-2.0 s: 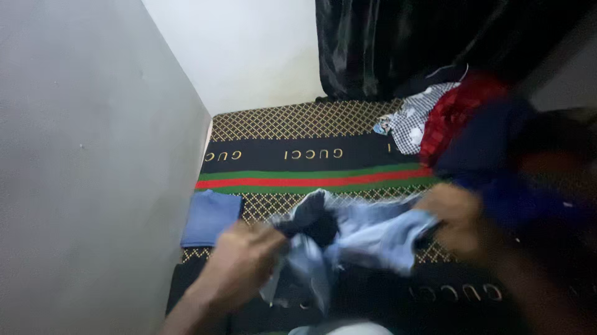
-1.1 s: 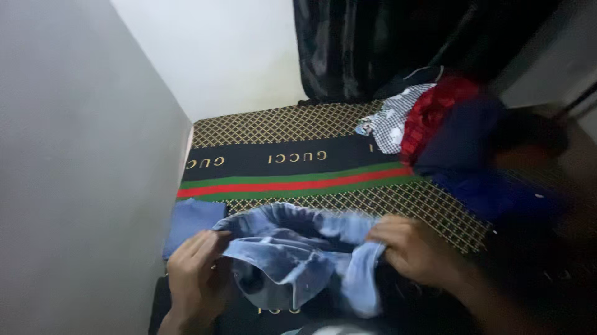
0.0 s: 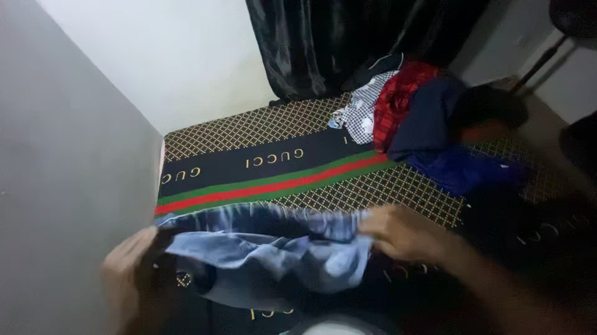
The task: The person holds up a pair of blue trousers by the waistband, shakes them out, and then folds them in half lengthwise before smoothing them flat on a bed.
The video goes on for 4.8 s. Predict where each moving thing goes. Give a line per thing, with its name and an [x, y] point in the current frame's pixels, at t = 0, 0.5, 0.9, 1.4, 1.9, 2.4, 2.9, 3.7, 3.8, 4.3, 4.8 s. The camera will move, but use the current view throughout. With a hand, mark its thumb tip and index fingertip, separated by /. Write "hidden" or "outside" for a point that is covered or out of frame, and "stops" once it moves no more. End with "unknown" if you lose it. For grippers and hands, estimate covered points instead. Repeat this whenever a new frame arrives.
light blue denim trousers: [271, 259] [299, 239] [291, 253] [309, 252] [311, 269] [323, 244] [301, 244] [282, 260] [311, 243] [288, 246] [297, 236]
left hand: [179, 251]/[176, 234] [190, 284]/[203, 266] [207, 272]/[205, 248] [223, 280]/[238, 259] [226, 279]/[234, 261] [242, 288]/[245, 269] [205, 255]/[197, 249] [174, 263]/[173, 246] [193, 281]/[193, 259] [164, 268]/[159, 263] [181, 262]/[178, 252]
right hand: [372, 231]/[364, 227] [381, 227]/[379, 227] [372, 212]/[363, 201] [386, 231]/[384, 235] [394, 225]/[381, 222] [403, 195]/[399, 194] [405, 197]/[394, 190] [400, 215]/[385, 209] [419, 191]/[402, 182] [391, 192]/[381, 184] [387, 185]/[383, 179]

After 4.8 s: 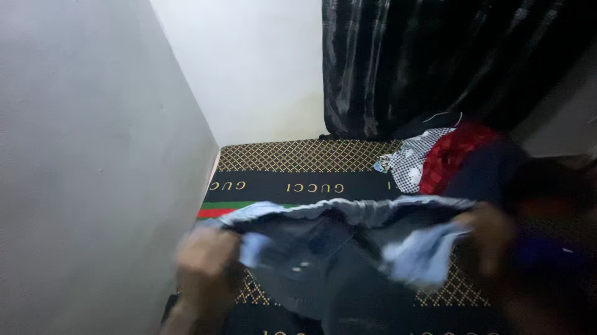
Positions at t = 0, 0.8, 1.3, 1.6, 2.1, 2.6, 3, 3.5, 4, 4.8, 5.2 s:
light blue denim trousers: [340, 261] [339, 269] [330, 272] [312, 287] [346, 263] [323, 268] [323, 262] [349, 272] [351, 264] [338, 278] [349, 276]
left hand: [234, 253]/[235, 244] [237, 256]/[236, 255] [234, 259]/[226, 233] [225, 260]/[220, 243] [252, 276]/[257, 258] [224, 259]/[225, 247] [243, 242]/[243, 231] [263, 265]/[267, 244] [249, 241]/[247, 231] [250, 245]/[243, 244] [275, 266]/[276, 253]
right hand: [440, 237]/[437, 230] [461, 231]/[455, 227] [433, 229]/[423, 221] [414, 252]/[409, 235] [424, 232]/[416, 234] [437, 232]/[425, 231] [428, 240]/[421, 234] [450, 239]/[443, 237] [461, 232]/[452, 226] [441, 244]/[431, 238] [441, 238]/[434, 233]

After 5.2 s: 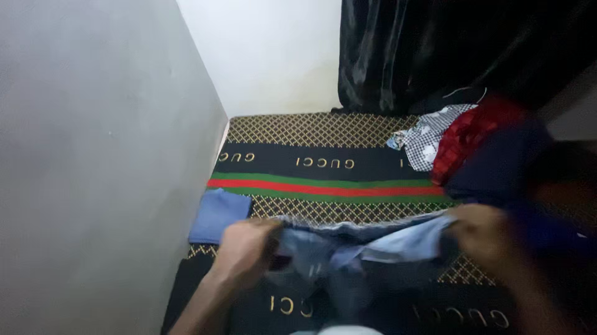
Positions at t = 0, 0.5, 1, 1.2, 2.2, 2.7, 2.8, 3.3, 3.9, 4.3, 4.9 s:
light blue denim trousers: [354, 261] [373, 261] [346, 258] [346, 250] [326, 245] [350, 237] [355, 245] [321, 243] [369, 240] [371, 241] [308, 243]
left hand: [280, 250]/[280, 236] [280, 240]/[269, 235] [269, 234]/[268, 230] [278, 233]/[280, 225] [279, 213]/[273, 212] [277, 219]/[274, 215] [284, 229]/[284, 218] [253, 207]/[250, 213] [267, 226]/[267, 223] [267, 222]/[271, 219] [223, 207]/[230, 202]
right hand: [451, 224]/[444, 218] [465, 242]/[458, 230] [440, 221]/[431, 212] [424, 226]/[412, 229] [401, 246]/[396, 240] [438, 217]/[429, 212] [444, 210]/[433, 206] [423, 224]/[414, 215] [468, 214]/[456, 203] [467, 198]/[456, 198] [426, 219]/[418, 218]

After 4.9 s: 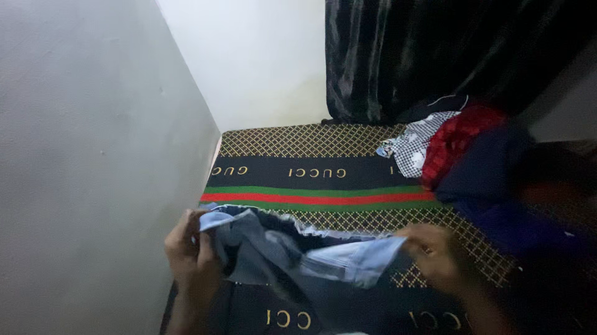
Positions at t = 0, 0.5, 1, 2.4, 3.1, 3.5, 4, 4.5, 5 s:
light blue denim trousers: [303, 259] [346, 256] [353, 264] [331, 267] [332, 235] [349, 255] [338, 248] [358, 272] [362, 279]
left hand: [218, 226]/[224, 220] [248, 254]/[250, 239] [250, 247]/[253, 241] [230, 247]/[228, 243] [263, 230]/[265, 229] [288, 255]/[293, 247] [262, 218]/[255, 202] [345, 285]/[334, 240] [348, 271]/[335, 234]
right hand: [419, 231]/[412, 230] [446, 213]/[437, 213] [454, 227]/[447, 223] [425, 215]/[418, 220] [417, 213]/[414, 205] [429, 223]/[424, 226] [438, 216]/[436, 230] [379, 241]/[383, 251] [368, 276]/[376, 263]

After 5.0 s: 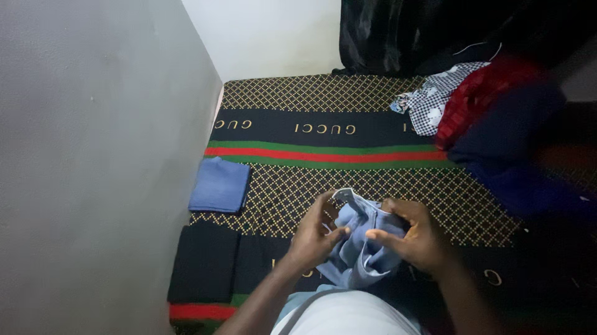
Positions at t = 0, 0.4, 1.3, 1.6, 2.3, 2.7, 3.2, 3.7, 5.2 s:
light blue denim trousers: [362, 240] [362, 242] [339, 231] [344, 222] [347, 236] [340, 240] [338, 239] [336, 247] [336, 247]
left hand: [347, 232]/[334, 195] [336, 220]/[338, 220] [353, 249]/[354, 235] [339, 234]/[326, 215] [328, 232]/[326, 220] [335, 239]/[332, 228] [335, 243]/[336, 223] [336, 244]/[341, 229] [344, 253]/[350, 234]
right hand: [369, 237]/[377, 224] [389, 227]/[401, 212] [372, 215]/[365, 214] [379, 212]/[371, 199] [396, 212]/[404, 198] [356, 222]/[360, 213] [344, 221]/[349, 218] [347, 228]/[348, 229] [353, 222]/[358, 223]

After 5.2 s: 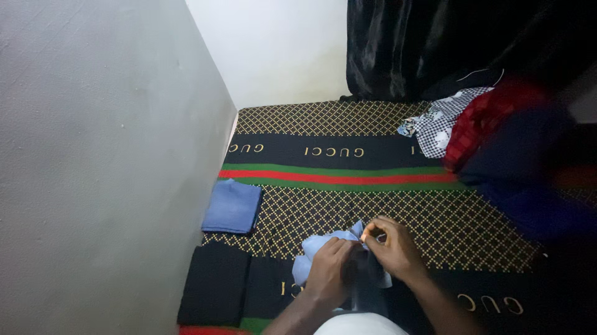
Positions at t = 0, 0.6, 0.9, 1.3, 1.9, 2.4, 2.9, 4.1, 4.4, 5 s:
light blue denim trousers: [347, 261] [347, 265] [342, 263] [340, 264] [352, 249] [351, 253] [352, 242] [356, 253] [354, 249] [355, 248]
left hand: [355, 266]/[361, 248] [360, 272]/[363, 255] [354, 280]/[366, 261] [354, 286]/[363, 264] [356, 267]/[350, 245] [350, 273]/[352, 252] [356, 274]/[354, 256] [370, 248]/[366, 240] [357, 227]/[366, 228] [351, 226]/[361, 222]
right hand: [364, 235]/[368, 236] [371, 236]/[375, 236] [370, 237]/[372, 237] [368, 235]/[370, 234] [364, 225]/[365, 223] [373, 218]/[376, 211] [377, 218]/[378, 214] [373, 219]/[375, 213] [365, 229]/[372, 216] [388, 226]/[391, 218]

